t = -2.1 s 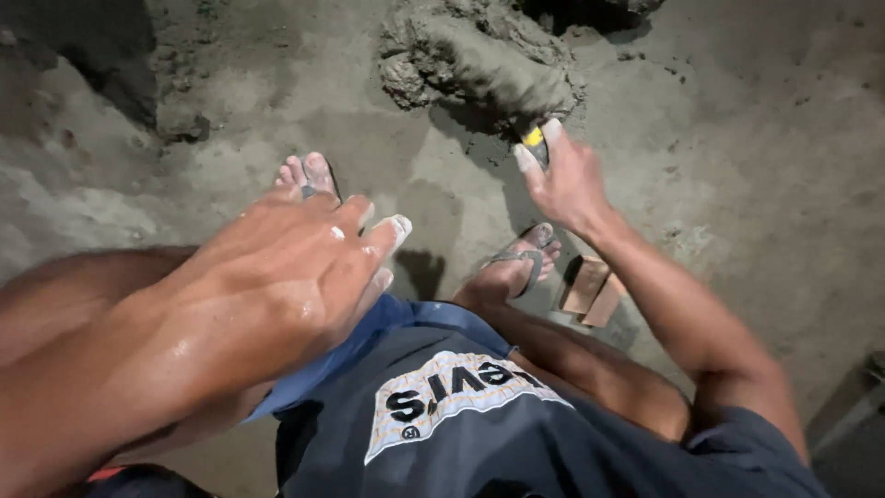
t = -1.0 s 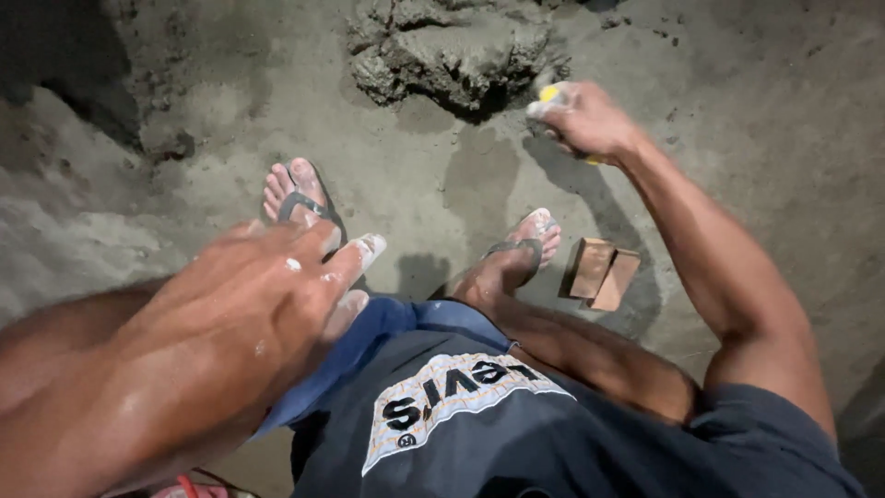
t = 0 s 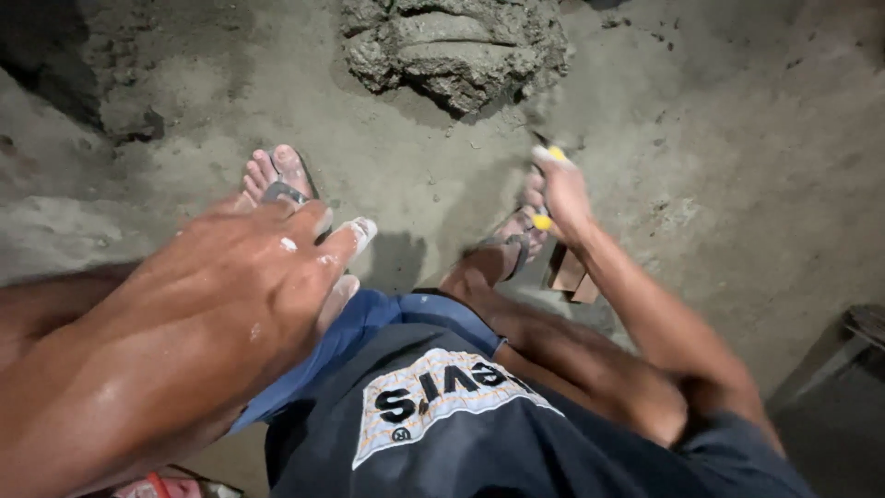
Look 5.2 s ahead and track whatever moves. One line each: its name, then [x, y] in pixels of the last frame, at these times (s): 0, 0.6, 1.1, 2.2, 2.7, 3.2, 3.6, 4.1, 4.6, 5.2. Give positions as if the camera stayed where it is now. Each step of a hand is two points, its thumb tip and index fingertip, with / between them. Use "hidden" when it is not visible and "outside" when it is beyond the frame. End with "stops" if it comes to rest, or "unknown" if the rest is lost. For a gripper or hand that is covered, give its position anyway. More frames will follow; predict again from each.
trowel with yellow and black handle: [539, 133] [562, 114] [599, 174] [533, 103] [693, 106] [594, 86] [538, 83] [563, 99] [632, 123] [562, 99]
left hand: [306, 298]/[347, 235] [352, 289]/[353, 252] [350, 287]/[356, 240] [365, 297]/[376, 244] [331, 273]/[344, 251] [326, 290]/[325, 279] [338, 307]/[340, 261] [314, 320]/[376, 225] [314, 307]/[362, 219] [359, 315]/[367, 251]
right hand: [534, 155]/[539, 172] [554, 169]/[563, 170] [568, 210]/[576, 221] [538, 161]/[550, 159] [677, 131]/[671, 144] [584, 114]/[585, 127] [524, 118]/[536, 132] [553, 140]/[570, 164] [622, 152]/[626, 166] [559, 152]/[566, 153]

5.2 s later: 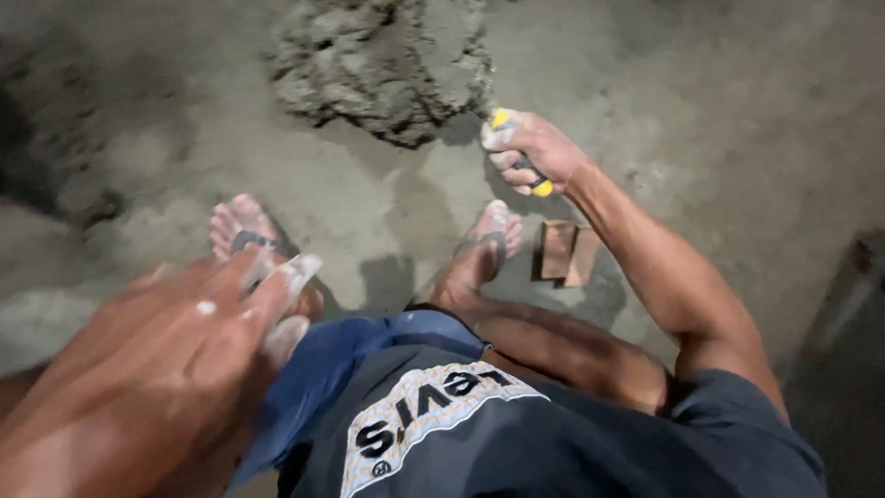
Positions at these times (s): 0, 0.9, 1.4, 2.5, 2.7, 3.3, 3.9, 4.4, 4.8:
trowel with yellow and black handle: [477, 91] [497, 125] [476, 86] [442, 85] [469, 94] [749, 42] [625, 108] [531, 159] [429, 114]
left hand: [288, 345]/[292, 281] [269, 327]/[267, 324] [274, 332]/[269, 320] [290, 326]/[303, 288] [309, 317]/[302, 287] [386, 238]/[421, 182] [432, 206]/[413, 118] [347, 233]/[318, 287] [289, 323]/[298, 271]
right hand: [488, 142]/[495, 142] [504, 136]/[510, 163] [474, 137]/[497, 142] [457, 103]/[468, 123] [488, 113]/[492, 140] outside/[765, 6] outside [572, 161]/[564, 170] [462, 134]/[460, 138]

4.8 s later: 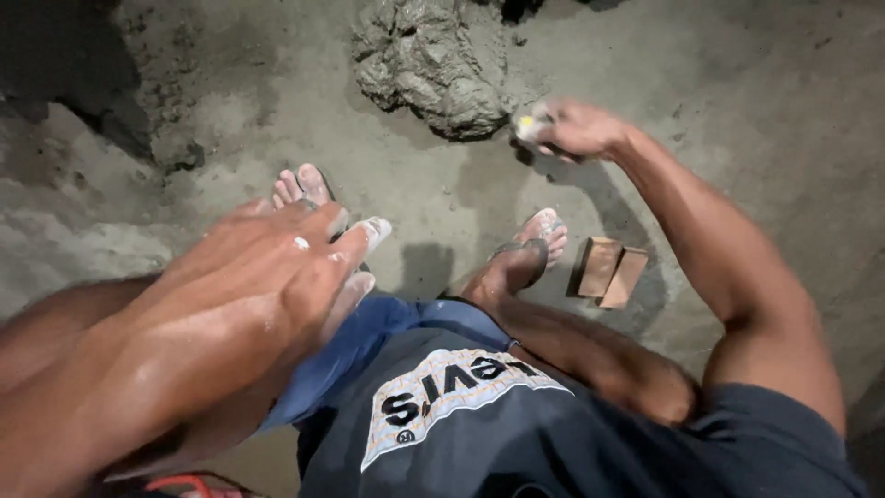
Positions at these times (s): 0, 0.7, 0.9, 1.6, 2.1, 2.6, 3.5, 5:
trowel with yellow and black handle: [505, 111] [512, 76] [584, 12] [643, 60] [513, 58] [525, 71] [543, 66] outside
left hand: [360, 275]/[370, 232] [330, 269]/[336, 246] [338, 271]/[327, 265] [324, 264]/[320, 232] [342, 282]/[344, 250] [361, 257]/[361, 240] [368, 280]/[368, 249] unknown
right hand: [534, 135]/[531, 139] [542, 129]/[549, 112] [583, 55]/[596, 36] [628, 120]/[650, 120] [529, 96]/[551, 103] [553, 114]/[557, 120] [556, 91]/[564, 116] outside

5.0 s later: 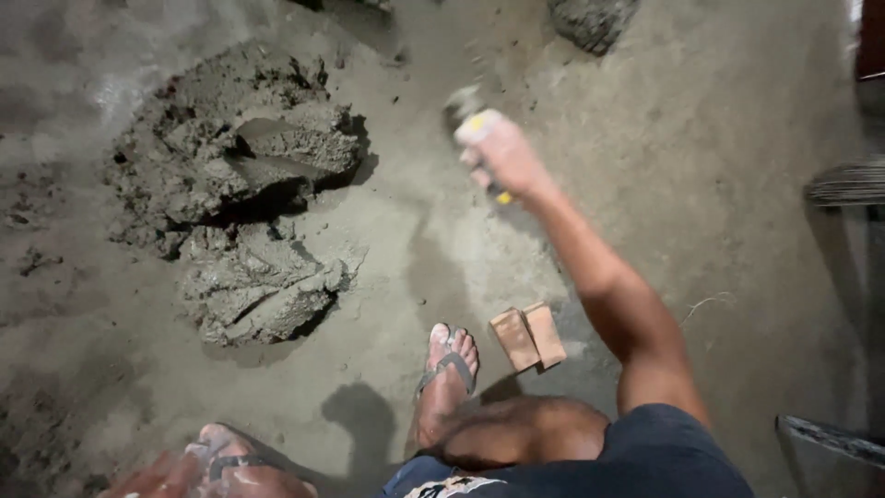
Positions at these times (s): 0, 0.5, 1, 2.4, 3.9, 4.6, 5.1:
trowel with yellow and black handle: [463, 105] [291, 345] [303, 355] [277, 308] [293, 267] [294, 209] [300, 240]
right hand: [461, 136]/[465, 136] [327, 371]/[335, 345] [347, 364]/[356, 353] [337, 325]/[323, 313] [338, 299]/[345, 275] [318, 232]/[313, 206] [356, 259]/[331, 240]

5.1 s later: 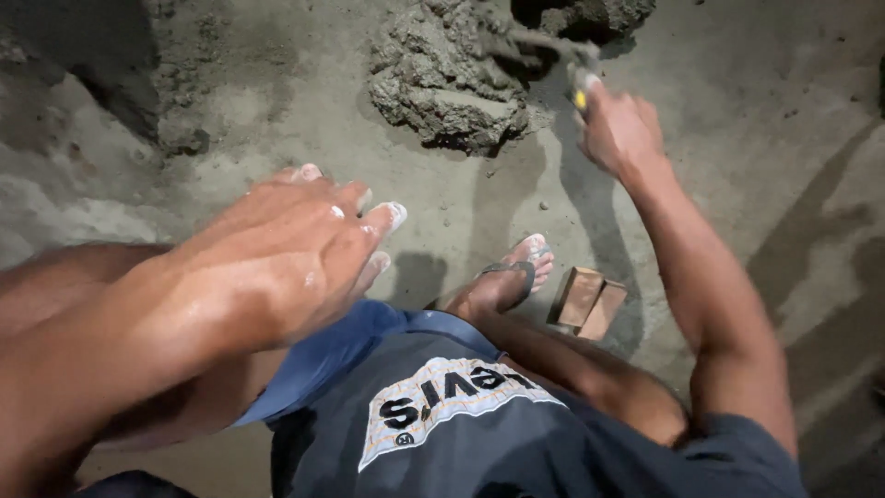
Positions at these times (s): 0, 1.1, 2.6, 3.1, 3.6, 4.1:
trowel with yellow and black handle: [560, 58] [589, 76] [560, 96] [610, 135] [596, 241] [546, 183]
left hand: [381, 258]/[386, 219] [377, 242]/[363, 233] [373, 233]/[361, 226] [362, 238]/[375, 200] [355, 269]/[379, 192] [377, 251]/[374, 230]
right hand: [593, 116]/[583, 81] [586, 130]/[612, 141] [570, 150]/[576, 147] [608, 175]/[624, 180] [635, 252]/[647, 267] [602, 188]/[620, 196]

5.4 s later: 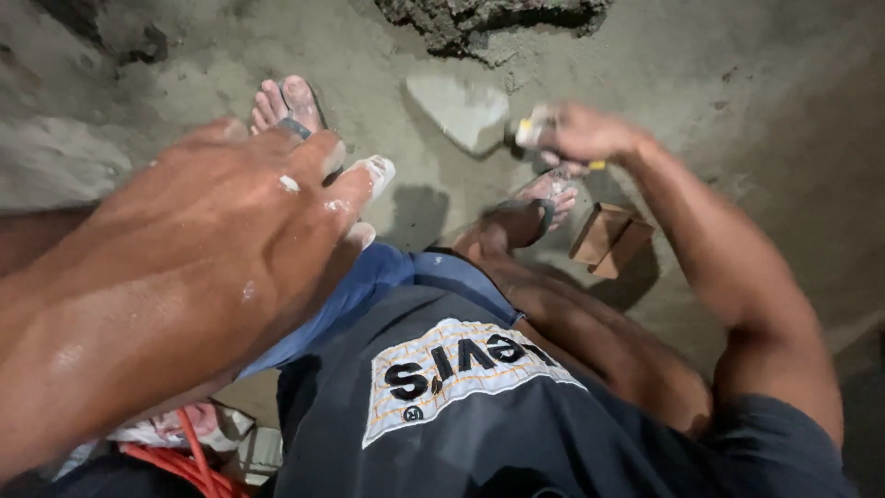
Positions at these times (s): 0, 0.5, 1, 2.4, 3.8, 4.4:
trowel with yellow and black handle: [495, 125] [531, 49] [537, 159] [393, 143] [430, 27] outside
left hand: [317, 248]/[360, 175] [336, 264]/[360, 183] [327, 249]/[353, 172] [293, 246]/[321, 200] [200, 317]/[308, 176] [326, 275]/[332, 222]
right hand: [526, 139]/[522, 152] [567, 59]/[577, 90] [568, 166]/[582, 183] [414, 160]/[431, 187] [428, 78]/[421, 85] outside

